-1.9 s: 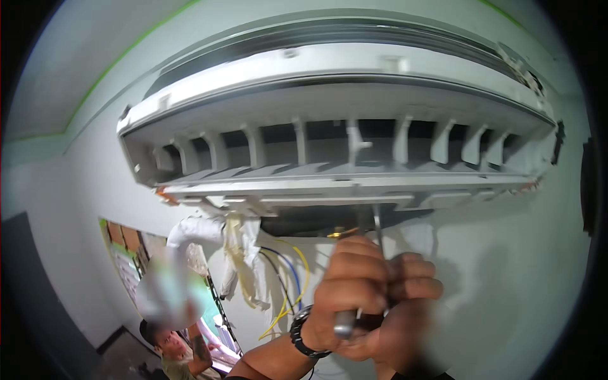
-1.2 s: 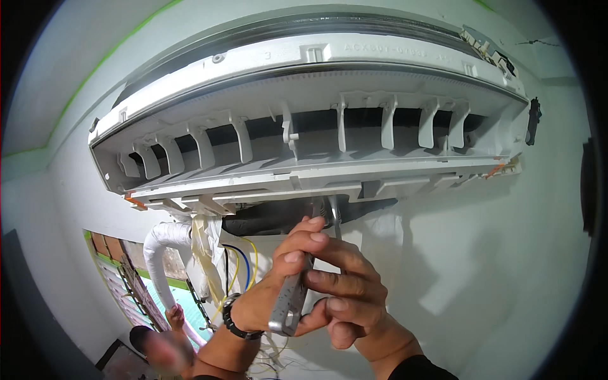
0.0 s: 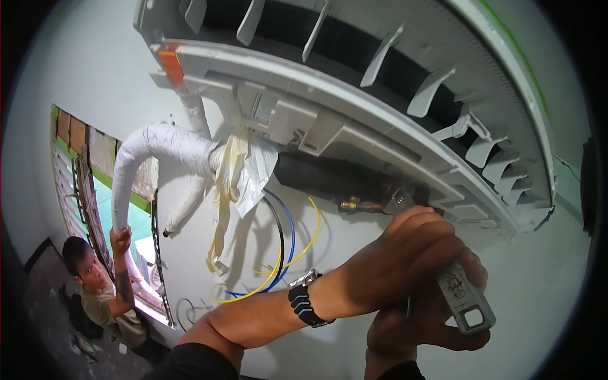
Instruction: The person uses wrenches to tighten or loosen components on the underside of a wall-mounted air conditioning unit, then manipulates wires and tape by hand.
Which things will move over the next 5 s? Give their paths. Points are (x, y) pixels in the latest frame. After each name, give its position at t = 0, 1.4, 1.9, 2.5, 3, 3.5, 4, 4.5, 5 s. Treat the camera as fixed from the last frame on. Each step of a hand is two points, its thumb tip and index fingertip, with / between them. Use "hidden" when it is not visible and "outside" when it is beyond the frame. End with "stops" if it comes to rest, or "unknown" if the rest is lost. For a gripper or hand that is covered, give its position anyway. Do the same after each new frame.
large adjustable wrench: (445, 271) (449, 266) (441, 272) (424, 263) (419, 257) (239, 306) (153, 354) (111, 342) (114, 338)
slim adjustable wrench: (409, 306) (405, 308) (408, 302) (411, 295) (397, 264) (411, 244) (421, 230) (430, 232) (392, 312)
left hand: (434, 268)/(459, 246) (432, 266)/(457, 250) (427, 276)/(456, 257) (415, 266)/(449, 242) (384, 271)/(444, 234) (258, 307)/(249, 293) (157, 356)/(165, 358) (121, 345)/(120, 343) (122, 334)/(126, 329)
right hand: (433, 317)/(448, 248) (413, 310)/(508, 289) (404, 297)/(493, 312) (401, 284)/(456, 259) (384, 271)/(395, 247) (408, 282)/(419, 253) (433, 263)/(432, 249) (435, 245)/(433, 249) (393, 299)/(387, 310)

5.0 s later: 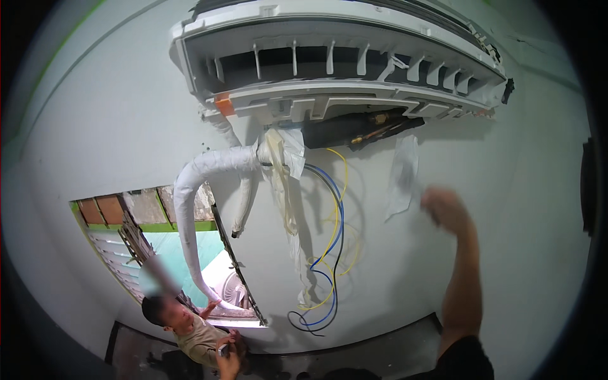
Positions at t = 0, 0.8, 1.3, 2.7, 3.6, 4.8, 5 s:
slim adjustable wrench: (430, 209) (241, 350) (242, 352) hidden hidden hidden hidden
left hand: (232, 341)/(234, 337) (223, 360)/(230, 361) (215, 359)/(232, 359) (340, 141)/(345, 145) (349, 142)/(353, 142) (332, 141)/(339, 140) (332, 139)/(337, 135)
right hand: (426, 199)/(426, 209) (243, 353)/(245, 354) (245, 356)/(244, 354) (362, 155)/(371, 142) (362, 153)/(365, 144) (359, 139)/(362, 133) (359, 139)/(363, 133)

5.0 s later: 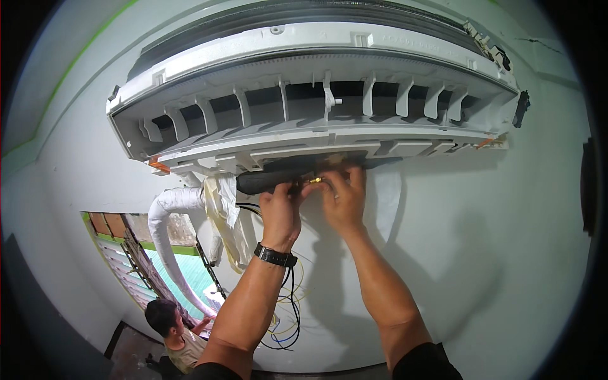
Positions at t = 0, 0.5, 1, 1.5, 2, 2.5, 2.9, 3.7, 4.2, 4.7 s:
small brass flare nut: (315, 180) (314, 181) (316, 181) (310, 175) (313, 174) (310, 174) (308, 174) (300, 175) (298, 172) hidden
insulated pipe bundle with white wrapping: (255, 182) (252, 183) (259, 183) (255, 179) (257, 178) (256, 178) (255, 178) (242, 176) (237, 175) (237, 175)
left hand: (289, 182)/(295, 177) (288, 180)/(295, 174) (296, 182)/(300, 179) (292, 178)/(296, 171) (297, 175)/(302, 172) (298, 177)/(298, 177) (300, 179)/(298, 176) (291, 208)/(297, 189) (298, 191)/(309, 174) (299, 183)/(302, 172)

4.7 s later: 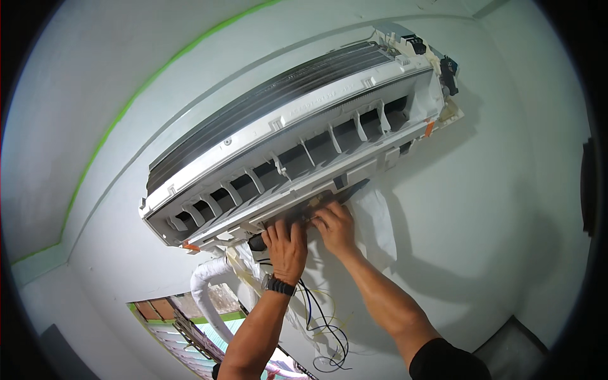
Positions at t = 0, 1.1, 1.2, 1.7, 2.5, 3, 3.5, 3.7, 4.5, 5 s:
right hand: (314, 220)/(314, 214) (313, 223)/(315, 216) (312, 222)/(314, 215) (312, 217)/(318, 214) (322, 211)/(329, 197) (324, 213)/(333, 203) stops

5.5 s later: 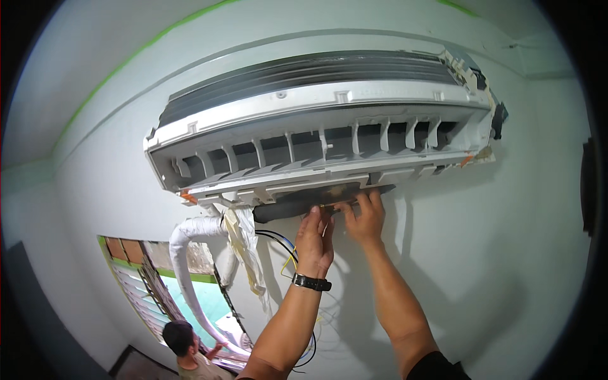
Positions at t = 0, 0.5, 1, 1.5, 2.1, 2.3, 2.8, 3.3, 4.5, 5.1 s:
left hand: (313, 210)/(316, 211) (311, 207)/(315, 203) (313, 209)/(319, 206) (311, 209)/(318, 206) (307, 211)/(316, 206) (313, 206)/(322, 205) (310, 205)/(311, 200) (309, 204)/(302, 194) (300, 209)/(305, 209) (298, 208)/(304, 212)
right hand: (337, 204)/(350, 196) (339, 202)/(350, 195) (340, 205)/(352, 197) (340, 204)/(351, 194) (338, 205)/(352, 196) (340, 205)/(353, 196) (337, 200)/(346, 197) (334, 199)/(342, 194) (312, 207)/(310, 209) (307, 211)/(307, 209)

